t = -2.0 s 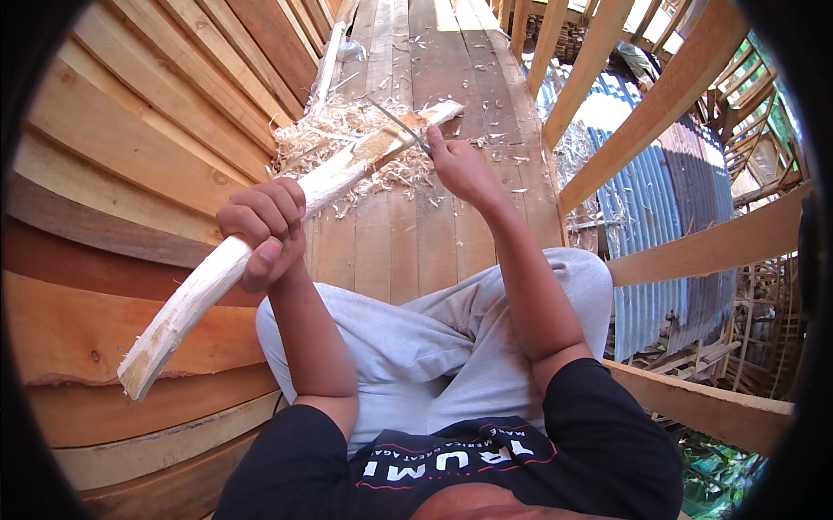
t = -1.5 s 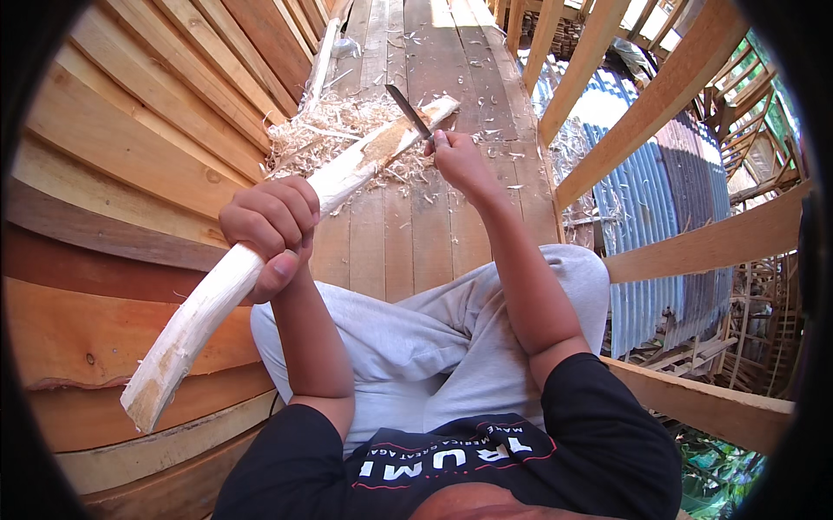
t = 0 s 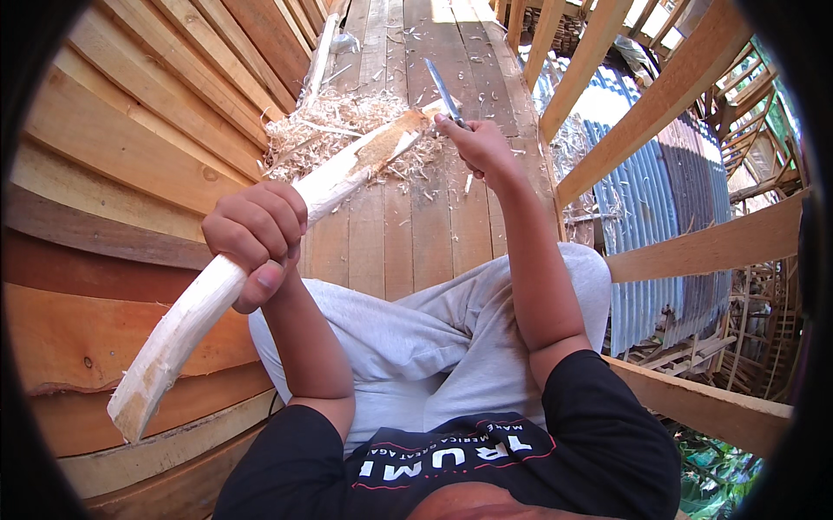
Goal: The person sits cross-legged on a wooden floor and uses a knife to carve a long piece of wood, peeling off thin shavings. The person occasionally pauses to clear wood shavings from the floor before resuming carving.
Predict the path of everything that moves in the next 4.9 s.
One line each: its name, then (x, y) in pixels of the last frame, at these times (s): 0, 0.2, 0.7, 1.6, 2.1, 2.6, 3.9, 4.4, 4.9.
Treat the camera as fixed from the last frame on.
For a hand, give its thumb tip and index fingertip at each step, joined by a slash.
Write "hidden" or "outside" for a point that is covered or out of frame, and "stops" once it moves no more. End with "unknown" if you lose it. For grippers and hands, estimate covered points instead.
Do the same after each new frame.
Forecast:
long pale wooden stick: (314, 196) (315, 196) (313, 196) (295, 201) (283, 201) (287, 199) (289, 205) (291, 170) (311, 183)
carving knife: (449, 103) (445, 104) (435, 112) (397, 116) (391, 118) (390, 140) (377, 143) (397, 133) (391, 127)
left hand: (279, 268)/(258, 268) (279, 266)/(258, 266) (278, 267)/(258, 265) (208, 274)/(215, 264) (242, 199)/(264, 212) (244, 191)/(261, 215) (241, 194)/(256, 215) (254, 180)/(268, 189) (298, 235)/(286, 230)
right hand: (438, 118)/(460, 145) (438, 117)/(458, 146) (451, 122)/(449, 148) (405, 162)/(412, 132) (402, 151)/(415, 143) (408, 149)/(408, 187) (410, 150)/(418, 177) (418, 143)/(411, 174) (423, 139)/(423, 167)

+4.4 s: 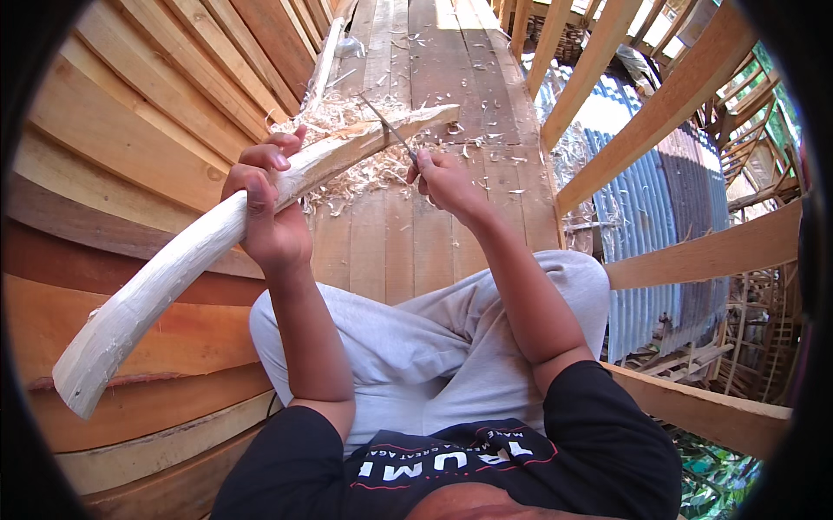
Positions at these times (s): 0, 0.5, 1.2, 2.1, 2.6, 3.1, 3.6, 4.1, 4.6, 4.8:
long pale wooden stick: (297, 174) (316, 188) (328, 188) (336, 187) (331, 191) (323, 197) (328, 191) (275, 191) (264, 205) (257, 208)
carving knife: (398, 139) (392, 134) (393, 132) (414, 132) (371, 145) (402, 132) (446, 127) (398, 130) (417, 141) (374, 151)
left hand: (260, 184)/(273, 192) (304, 239)/(290, 234) (300, 247)/(284, 239) (312, 258)/(292, 250) (309, 263)/(290, 252) (313, 262)/(292, 253) (307, 265)/(287, 253) (226, 226)/(232, 231) (193, 216)/(206, 238) (185, 222)/(198, 240)
right hand: (419, 149)/(411, 181) (424, 145)/(423, 173) (434, 138)/(431, 164) (434, 140)/(433, 167) (431, 142)/(431, 169) (439, 137)/(438, 165) (459, 139)/(456, 161) (421, 143)/(425, 169) (430, 156)/(434, 179) (406, 160)/(410, 181)

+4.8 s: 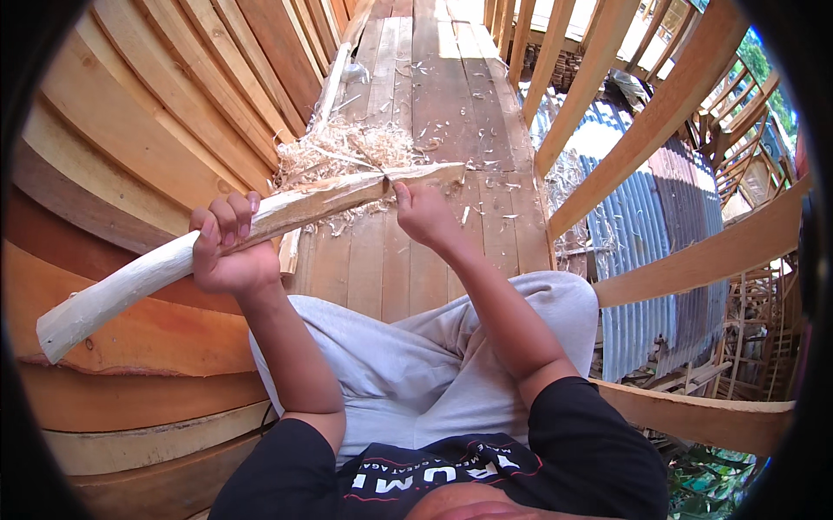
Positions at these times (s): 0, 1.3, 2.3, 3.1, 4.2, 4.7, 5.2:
long pale wooden stick: (275, 214) (294, 211) (285, 208) (285, 207) (273, 212) (278, 211) (291, 202)
carving knife: (383, 173) (402, 169) (420, 175) (385, 176) (376, 178) (384, 187) (400, 189)
left hand: (208, 219)/(217, 239) (232, 224)/(235, 241) (225, 224)/(231, 235) (217, 217)/(223, 235) (291, 195)/(286, 196) (284, 199)/(275, 200) (267, 198)/(262, 198)
right hand: (413, 182)/(416, 203) (413, 184)/(420, 207) (430, 185)/(434, 206) (418, 183)/(422, 200) (412, 187)/(416, 211) (407, 190)/(410, 209) (419, 191)/(423, 212)

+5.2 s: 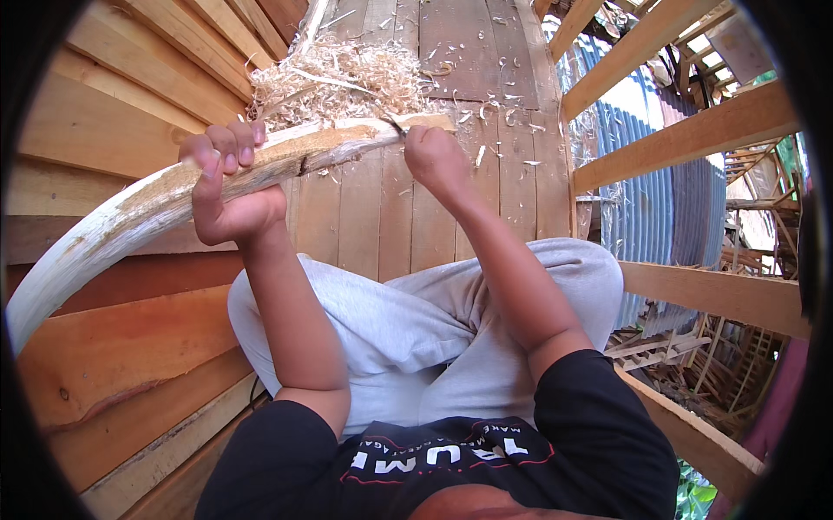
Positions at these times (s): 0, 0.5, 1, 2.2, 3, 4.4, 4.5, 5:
long pale wooden stick: (247, 164) (245, 163) (242, 165) (242, 166) hidden (154, 250) (153, 249) (151, 260)
carving knife: (394, 125) (381, 129) (373, 123) (392, 118) hidden (442, 153) (445, 152) (450, 154)
right hand: (419, 127)/(422, 152) (404, 131)/(408, 158) (408, 129)/(411, 157) (422, 118)/(426, 146) (512, 153)/(514, 152) (449, 172)/(466, 154) (450, 173)/(468, 154) (402, 139)/(388, 67)

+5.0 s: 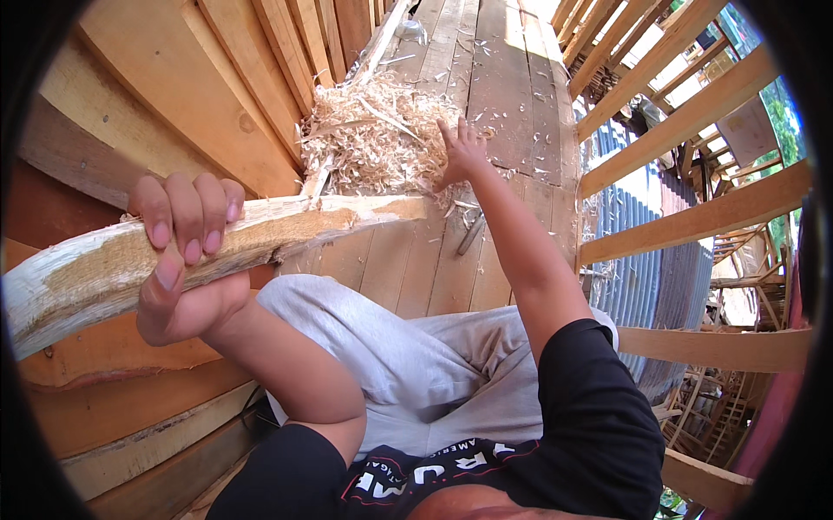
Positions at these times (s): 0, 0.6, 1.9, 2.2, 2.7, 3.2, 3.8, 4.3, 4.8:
long pale wooden stick: (247, 234) (271, 215) (392, 196) (432, 213) (443, 244) (300, 192) (248, 230) (248, 218) (247, 218)
handful of wood shavings: (423, 153) (437, 136) (672, 489) outside hidden hidden hidden hidden hidden
handful of wood shavings: hidden hidden hidden hidden hidden hidden (389, 131) (389, 131) (359, 125)
left hand: (164, 275)/(157, 231) (196, 243)/(186, 205) (226, 122)/(236, 116) (377, 120)/(377, 114) (439, 133)/(432, 126) (208, 154)/(211, 152) (176, 265)/(167, 233) (170, 277)/(157, 250) (173, 277)/(161, 246)
right hand: (441, 189)/(444, 119) (451, 139)/(451, 117) (636, 500)/(671, 476) outside outside (552, 499)/(567, 493) (419, 223)/(464, 163) (356, 166)/(375, 94) (375, 144)/(365, 117)

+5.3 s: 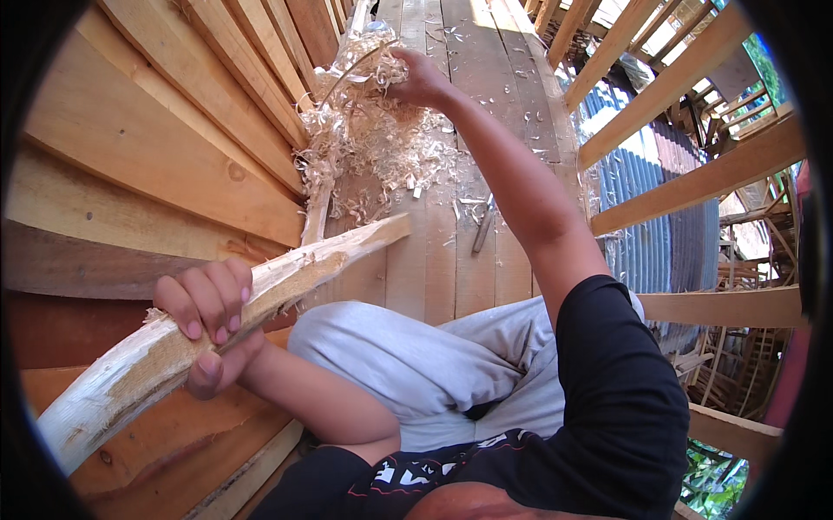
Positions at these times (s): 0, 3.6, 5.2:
right hand: (383, 91)/(389, 53) (495, 498)/(516, 494) outside

